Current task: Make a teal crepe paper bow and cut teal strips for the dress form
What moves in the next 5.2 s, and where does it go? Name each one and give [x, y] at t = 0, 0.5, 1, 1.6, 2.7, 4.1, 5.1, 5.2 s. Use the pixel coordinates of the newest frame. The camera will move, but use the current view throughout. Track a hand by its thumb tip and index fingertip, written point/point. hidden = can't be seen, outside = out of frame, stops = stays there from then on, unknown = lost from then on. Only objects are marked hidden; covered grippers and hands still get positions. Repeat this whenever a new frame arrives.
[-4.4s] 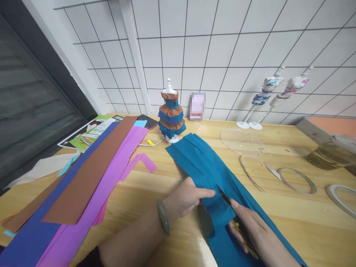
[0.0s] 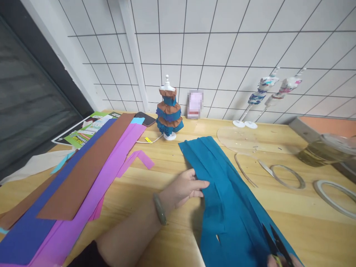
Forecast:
teal crepe paper sheet: [228, 200] [223, 199] [218, 198] [215, 194] [219, 195] [217, 188] stops
yellow and green thread snips: hidden [251, 217] [240, 194] [229, 216] [221, 220] [216, 209] [216, 212] [217, 212]

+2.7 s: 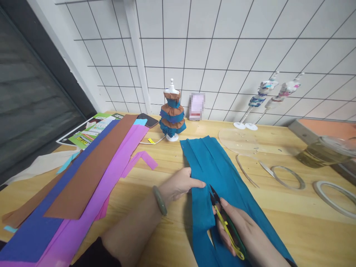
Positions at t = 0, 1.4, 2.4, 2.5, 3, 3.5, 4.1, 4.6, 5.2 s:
teal crepe paper sheet: [222, 194] [220, 188] [219, 188] [219, 188] [217, 183] stops
yellow and green thread snips: [225, 218] [220, 207] [220, 210] [221, 211] [220, 204] [219, 200] stops
left hand: [210, 187]/[207, 178] [211, 187]/[209, 180] [207, 178]/[204, 168] [207, 178]/[204, 168] [209, 179]/[207, 169] [208, 176]/[205, 165] [207, 176]/[205, 166] [207, 176]/[205, 168] [197, 162]/[196, 159]
right hand: [220, 196]/[224, 236] [221, 191]/[208, 194] [218, 194]/[213, 207] [218, 192]/[220, 219] [215, 185]/[216, 209] [216, 184]/[209, 187] [216, 182]/[204, 192] [211, 182]/[202, 191] [211, 182]/[204, 191]

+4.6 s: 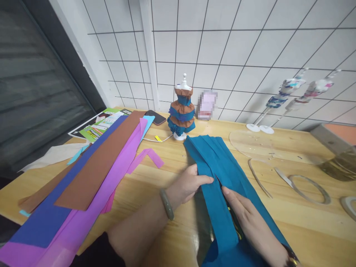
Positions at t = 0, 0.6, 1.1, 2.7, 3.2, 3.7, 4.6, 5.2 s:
teal crepe paper sheet: [227, 185] [228, 185] [225, 185] [225, 195] [219, 192] [227, 198] [219, 193] [225, 185]
yellow and green thread snips: [229, 208] [228, 206] [225, 204] [260, 229] [239, 179] [254, 198] [234, 196] [233, 209]
left hand: [218, 180]/[216, 171] [207, 164]/[206, 160] [210, 171]/[207, 163] [213, 173]/[211, 171] [209, 169]/[205, 170] [213, 175]/[210, 176] [211, 173]/[206, 177] [210, 169]/[208, 170]
right hand: [223, 188]/[211, 195] [223, 188]/[213, 196] [220, 186]/[211, 200] [260, 208]/[245, 224] [239, 166]/[229, 175] [253, 180]/[238, 189] [231, 178]/[220, 191] [226, 187]/[219, 205]

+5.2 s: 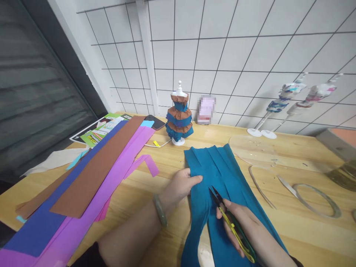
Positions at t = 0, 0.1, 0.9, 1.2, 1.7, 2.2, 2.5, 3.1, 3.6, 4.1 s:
yellow and green thread snips: [230, 221] [230, 224] [225, 217] [226, 216] [226, 214] [226, 214] [225, 214] [225, 214] [226, 216] [224, 217]
left hand: [207, 177]/[205, 177] [207, 177]/[205, 177] [212, 183]/[207, 173] [212, 182]/[206, 170] [213, 186]/[210, 173] [213, 186]/[210, 173] [214, 186]/[210, 173] [214, 186]/[211, 173] [212, 183]/[210, 173] [212, 182]/[208, 171]
right hand: [223, 197]/[216, 216] [222, 199]/[216, 220] [219, 196]/[221, 233] [222, 195]/[215, 217] [222, 192]/[224, 231] [222, 192]/[228, 231] [221, 193]/[227, 231] [219, 193]/[228, 232] [222, 197]/[229, 235] [218, 195]/[215, 220]

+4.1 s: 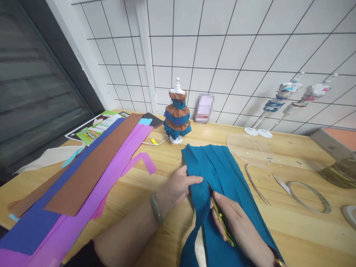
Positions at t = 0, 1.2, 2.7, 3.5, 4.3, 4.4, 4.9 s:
yellow and green thread snips: [220, 214] [227, 210] [226, 210] [221, 211] [226, 213] stops
left hand: [208, 179]/[205, 169] [218, 191]/[216, 182] [216, 186]/[216, 178] [206, 172]/[207, 167] [212, 179]/[210, 169] stops
right hand: [215, 192]/[211, 216] [224, 188]/[216, 213] [223, 190]/[219, 214] [220, 194]/[217, 217] [225, 192]/[224, 224] [223, 192]/[223, 223] [227, 196]/[225, 224]

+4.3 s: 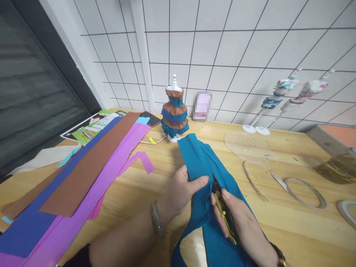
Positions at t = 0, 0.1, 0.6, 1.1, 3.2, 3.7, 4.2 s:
teal crepe paper sheet: [218, 187] [218, 187] [218, 187] [219, 187] [220, 202] [247, 215] [247, 214]
yellow and green thread snips: [224, 211] [224, 211] [223, 211] [223, 211] [241, 205] [263, 217] [291, 233]
left hand: [210, 177]/[208, 168] [210, 178]/[208, 168] [210, 178]/[207, 168] [209, 178]/[207, 168] [196, 168]/[194, 169] [208, 182]/[207, 180] [216, 192]/[210, 189]
right hand: [222, 190]/[221, 222] [221, 190]/[221, 221] [224, 194]/[223, 222] [220, 192]/[220, 221] [244, 195]/[229, 203] unknown

